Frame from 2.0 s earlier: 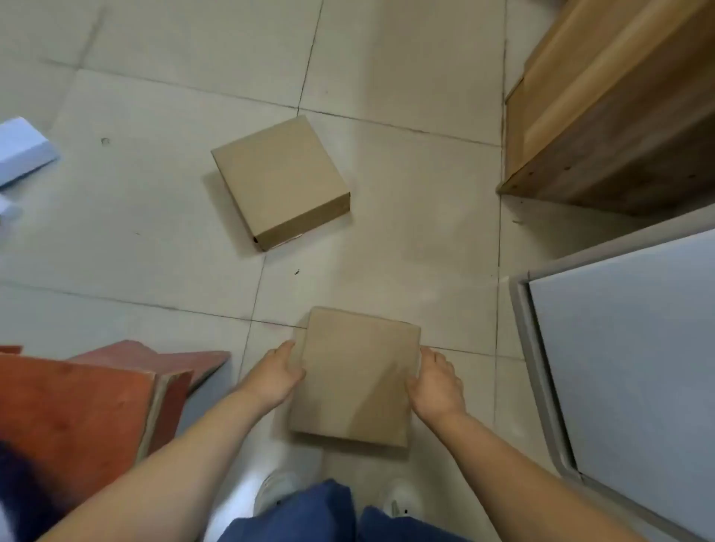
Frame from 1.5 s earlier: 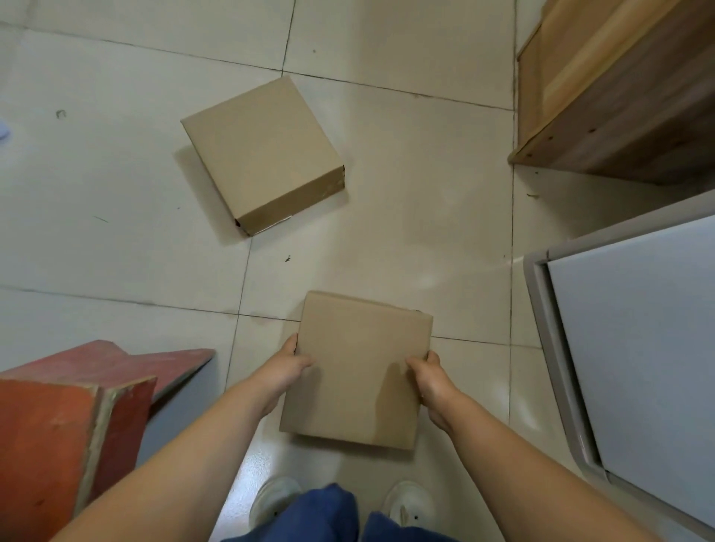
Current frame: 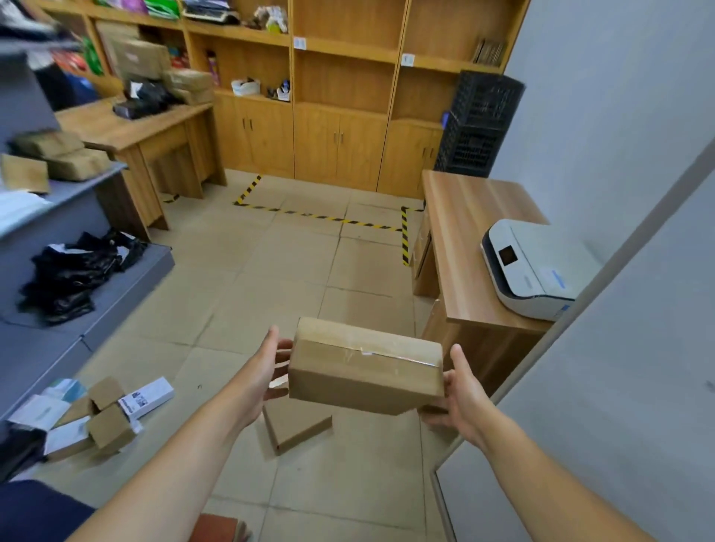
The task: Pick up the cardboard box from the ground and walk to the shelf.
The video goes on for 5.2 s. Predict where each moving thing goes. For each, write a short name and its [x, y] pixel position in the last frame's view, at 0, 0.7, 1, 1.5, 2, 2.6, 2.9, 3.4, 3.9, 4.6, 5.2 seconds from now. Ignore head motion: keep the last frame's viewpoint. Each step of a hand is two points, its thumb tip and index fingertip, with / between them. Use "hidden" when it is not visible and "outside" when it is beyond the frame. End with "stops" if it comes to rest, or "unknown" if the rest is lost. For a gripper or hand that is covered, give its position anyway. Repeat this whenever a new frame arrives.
cardboard box with intact red sticker, labeled 菏泽: [366, 367] [376, 340] [374, 312] [377, 327] [424, 392] [375, 314] [360, 272] [349, 250] [369, 225] [397, 160] [369, 116]
left hand: [273, 326]/[301, 340] [305, 333]/[298, 320] [308, 344]/[280, 300] [337, 305]/[315, 233] [345, 363]/[364, 299] [312, 323]/[302, 285] [295, 291]/[284, 278] [293, 278]/[285, 252] [329, 258]/[314, 223] [372, 186]/[354, 159] [348, 137]/[340, 116]
right hand: [452, 347]/[425, 372] [450, 337]/[440, 344] [440, 346]/[449, 326] [439, 293]/[464, 266] [432, 299]/[422, 229] [461, 271]/[501, 232] [410, 321]/[457, 268] [377, 304]/[427, 255] [389, 265]/[431, 233] [414, 186]/[428, 162] [382, 136]/[392, 118]

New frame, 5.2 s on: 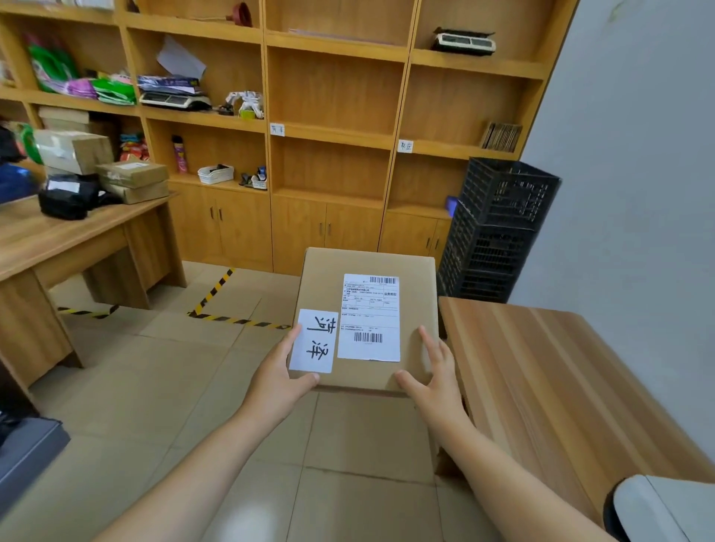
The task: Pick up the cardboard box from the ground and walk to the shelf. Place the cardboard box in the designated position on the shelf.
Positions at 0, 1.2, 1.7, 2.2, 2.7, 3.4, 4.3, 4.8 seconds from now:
cardboard box with intact red sticker, labeled 菏泽: [365, 321] [324, 201] [286, 174] [288, 167] [289, 155] [277, 132] [287, 111] [287, 109]
left hand: [318, 374]/[299, 321] [304, 220]/[286, 200] [266, 189]/[256, 172] [270, 178]/[265, 163] [277, 167]/[269, 156] [264, 145]/[262, 132] [278, 125]/[276, 113] [279, 118]/[278, 110]
right hand: [397, 372]/[419, 324] [340, 220]/[349, 202] [295, 191]/[305, 176] [296, 181]/[305, 170] [299, 167]/[304, 155] [283, 145]/[288, 133] [291, 126]/[297, 114] [291, 118]/[297, 113]

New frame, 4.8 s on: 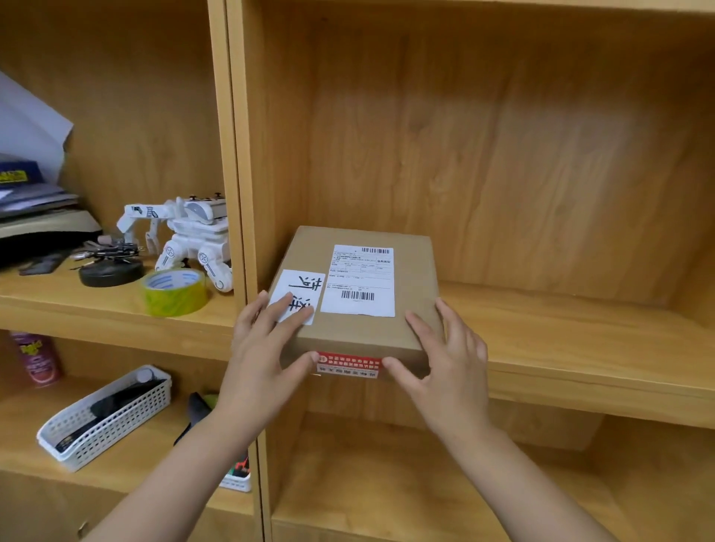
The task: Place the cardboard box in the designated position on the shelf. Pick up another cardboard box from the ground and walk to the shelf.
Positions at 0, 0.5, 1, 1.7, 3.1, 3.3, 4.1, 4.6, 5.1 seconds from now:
cardboard box with intact red sticker, labeled 菏泽: [355, 297] [342, 284] [339, 274] [342, 282] hidden hidden hidden hidden hidden
left hand: [318, 351]/[310, 308] [282, 339]/[310, 285] [292, 315]/[314, 261] [469, 417]/[505, 389] unknown
right hand: [387, 357]/[408, 315] [385, 315]/[383, 284] [385, 306]/[379, 273] [522, 442]/[548, 389] unknown

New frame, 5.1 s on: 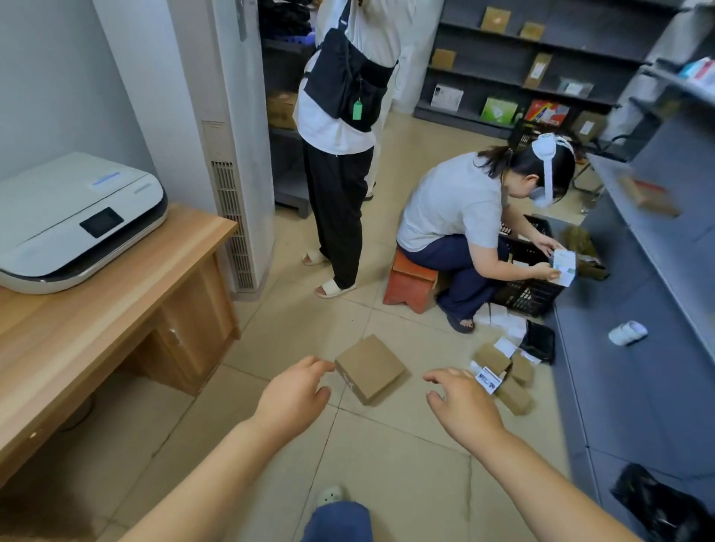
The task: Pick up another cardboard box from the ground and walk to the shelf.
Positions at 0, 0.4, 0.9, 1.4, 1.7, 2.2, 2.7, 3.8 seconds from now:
cardboard box with torn red sticker, labeled 枣庄: [370, 368] [370, 368] [370, 368] [370, 368] [370, 368] [370, 368] [368, 367] [339, 300]
left hand: [325, 382]/[334, 360] [348, 292]/[355, 281] [360, 274]/[362, 267] [386, 281]/[384, 276] [375, 311]/[371, 305] [362, 360]/[354, 355] [361, 373]/[356, 370] [333, 309]/[311, 304]
right hand: [434, 388]/[423, 372] [436, 299]/[428, 291] [426, 273]/[420, 268] [435, 267]/[426, 266] [414, 296]/[409, 297] [393, 342]/[389, 339] [383, 356]/[383, 352] [359, 267]/[358, 266]

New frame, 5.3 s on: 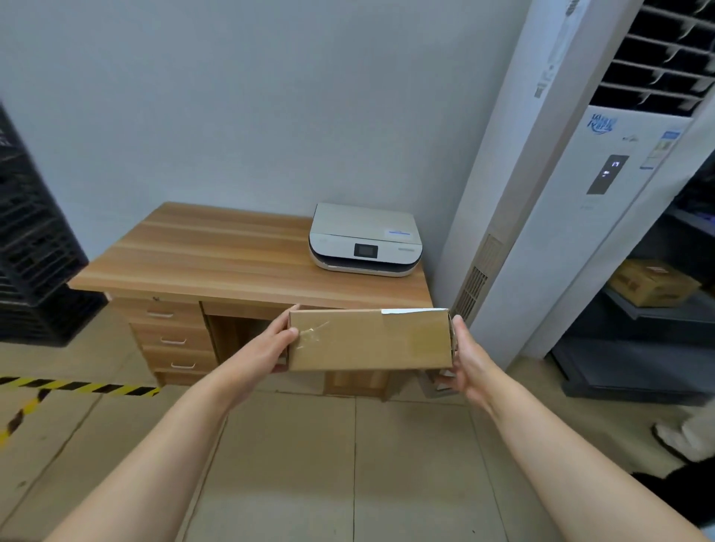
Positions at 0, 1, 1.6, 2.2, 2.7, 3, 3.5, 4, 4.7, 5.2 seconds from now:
cardboard box with torn red sticker, labeled 枣庄: [370, 339] [370, 322] [386, 327] [359, 284] [225, 247] [110, 211] outside outside outside outside
left hand: [297, 326]/[304, 303] [306, 324]/[270, 271] [329, 355]/[316, 313] [315, 334]/[278, 304] [194, 302]/[154, 292] [96, 273]/[39, 251] outside outside outside outside
right hand: [455, 317]/[424, 336] [436, 311]/[450, 273] [444, 272]/[457, 247] [391, 254]/[401, 227] [268, 271]/[285, 221] [172, 241]/[187, 195] [67, 213]/[69, 175] [17, 165]/[9, 134] outside outside

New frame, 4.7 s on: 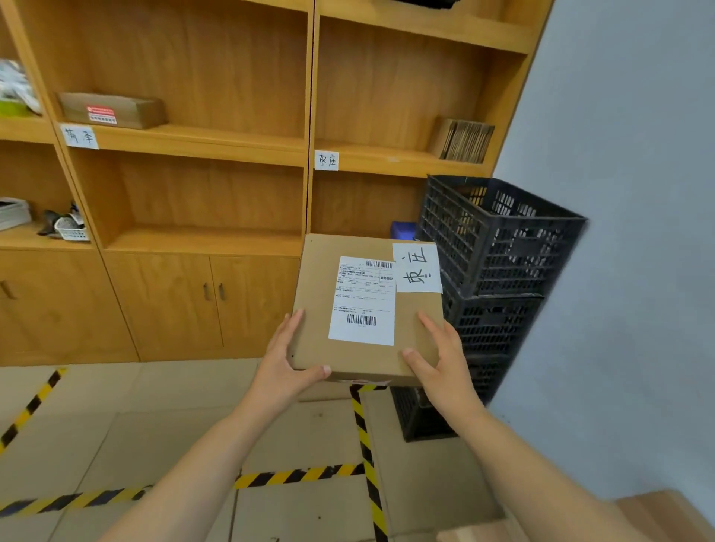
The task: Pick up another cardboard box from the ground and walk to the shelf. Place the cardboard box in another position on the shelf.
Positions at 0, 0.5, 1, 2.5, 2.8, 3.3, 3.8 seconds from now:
cardboard box with torn red sticker, labeled 枣庄: [366, 308] [328, 241] [350, 212] [352, 128] stops
left hand: [332, 367]/[301, 305] [300, 277]/[283, 237] [328, 240]/[315, 207] [339, 156]/[331, 131] [339, 146]/[337, 126] [333, 138]/[335, 126] [327, 138]/[330, 125]
right hand: [404, 348]/[419, 309] [354, 268]/[366, 243] [371, 233]/[379, 213] [366, 146]/[370, 131] [366, 137]/[370, 126] [360, 134]/[365, 127] [358, 134]/[362, 126]

